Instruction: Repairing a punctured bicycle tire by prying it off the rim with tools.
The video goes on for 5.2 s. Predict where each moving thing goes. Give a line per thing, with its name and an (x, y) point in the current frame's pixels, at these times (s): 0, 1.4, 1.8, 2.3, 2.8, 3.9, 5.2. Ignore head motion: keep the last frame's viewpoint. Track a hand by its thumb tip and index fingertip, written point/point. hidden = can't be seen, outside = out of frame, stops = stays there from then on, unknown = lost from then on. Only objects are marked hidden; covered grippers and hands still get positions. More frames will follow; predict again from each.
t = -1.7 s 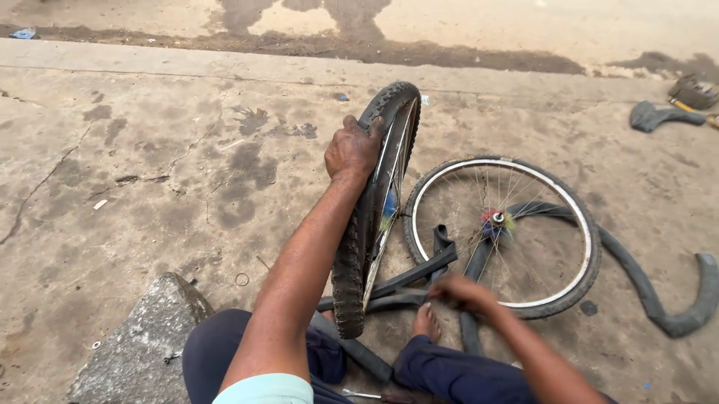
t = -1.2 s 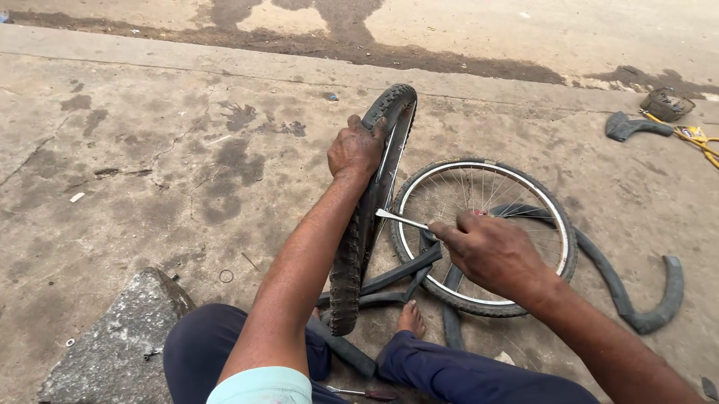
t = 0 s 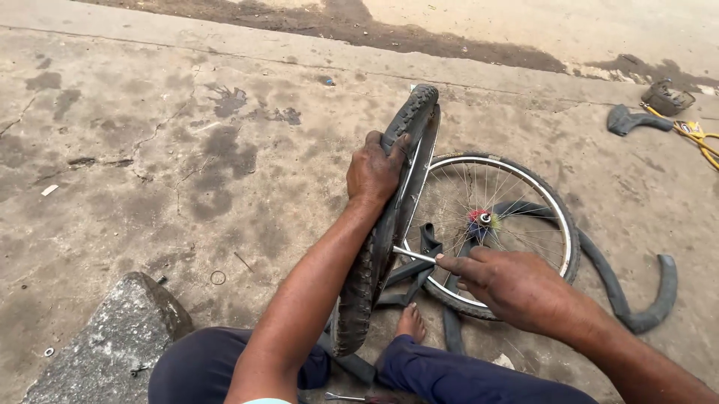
bicycle wheel with thick knobby tire: (389, 219) (382, 222) (388, 203) (385, 213) (393, 198) (399, 218) (400, 209)
small red-handled screwdriver: (434, 260) (442, 270) (433, 253) (436, 244) (425, 224) (442, 274) (418, 328)
left hand: (408, 137)/(387, 149) (393, 137)/(378, 149) (392, 117)/(382, 127) (393, 130)/(385, 140) (390, 117)/(389, 126) (396, 122)/(397, 127) (417, 192)/(411, 125)
right hand: (465, 287)/(440, 256) (454, 278)/(429, 251) (457, 293)/(430, 261) (477, 274)/(439, 243) (458, 272)/(441, 235) (468, 306)/(438, 271) (403, 348)/(404, 329)

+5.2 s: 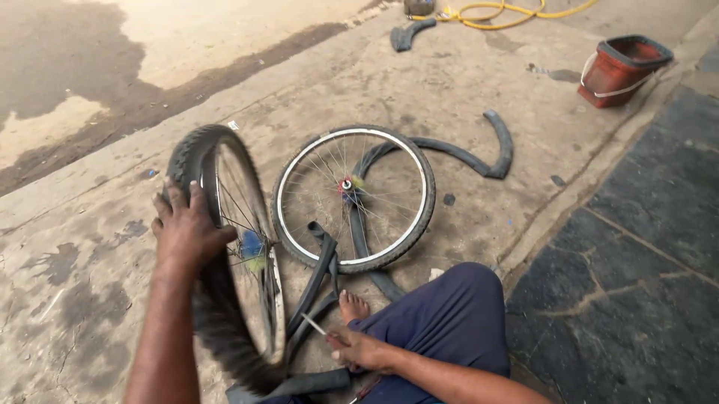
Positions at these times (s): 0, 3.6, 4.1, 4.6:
bicycle wheel with thick knobby tire: (234, 256) (237, 259) (250, 270) (261, 279)
small red-handled screwdriver: (326, 333) (285, 362) stops
right hand: (338, 353)/(334, 334) (208, 189)/(198, 177) unknown

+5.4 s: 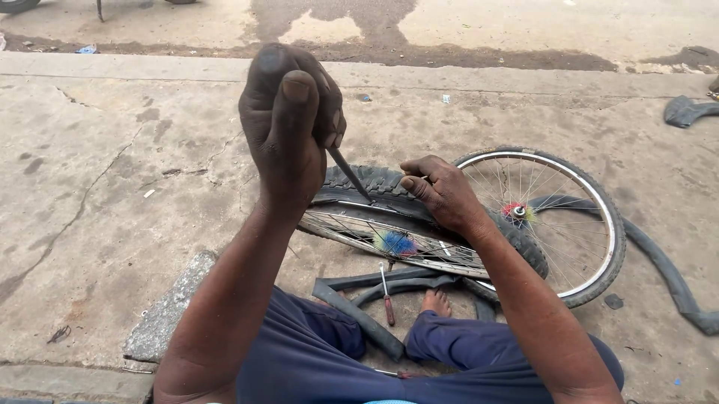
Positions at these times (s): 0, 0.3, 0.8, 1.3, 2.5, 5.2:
bicycle wheel with thick knobby tire: (410, 228) (410, 232) (406, 243) (391, 251) (345, 271) (386, 234)
long dark-handled flat screwdriver: (335, 155) (344, 147) (350, 145) (323, 166) (327, 263) (447, 155)
left hand: (289, 86)/(313, 99) (328, 16)/(340, 25) (352, 20)/(350, 38) (318, 70)/(324, 82) (378, 154)/(370, 149) (407, 216)/(400, 221)
right hand: (402, 180)/(405, 167) (400, 184)/(405, 171) (391, 228)/(402, 211) (396, 241)/(405, 218) (189, 163)/(181, 102) unknown

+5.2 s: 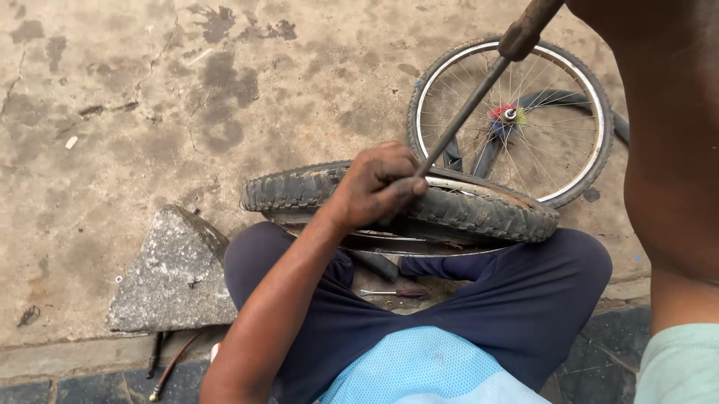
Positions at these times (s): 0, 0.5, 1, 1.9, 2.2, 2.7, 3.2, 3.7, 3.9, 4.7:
bicycle wheel with thick knobby tire: (400, 210) (402, 209) (407, 206) (406, 225) (405, 231) (385, 210) (408, 226) (396, 224) (401, 198) (394, 175)
long dark-handled flat screwdriver: (477, 95) (487, 138) (456, 167) hidden hidden (381, 144) (412, 162) (598, 225) (601, 272) (504, 237)
left hand: (428, 186)/(415, 189) (434, 216)/(425, 218) (430, 226)/(432, 225) (407, 219)/(405, 221) (401, 220)/(398, 184) (394, 208)/(364, 185) (384, 202)/(372, 189) (446, 220)/(430, 199) (464, 184)/(424, 175) (439, 94)/(411, 111)

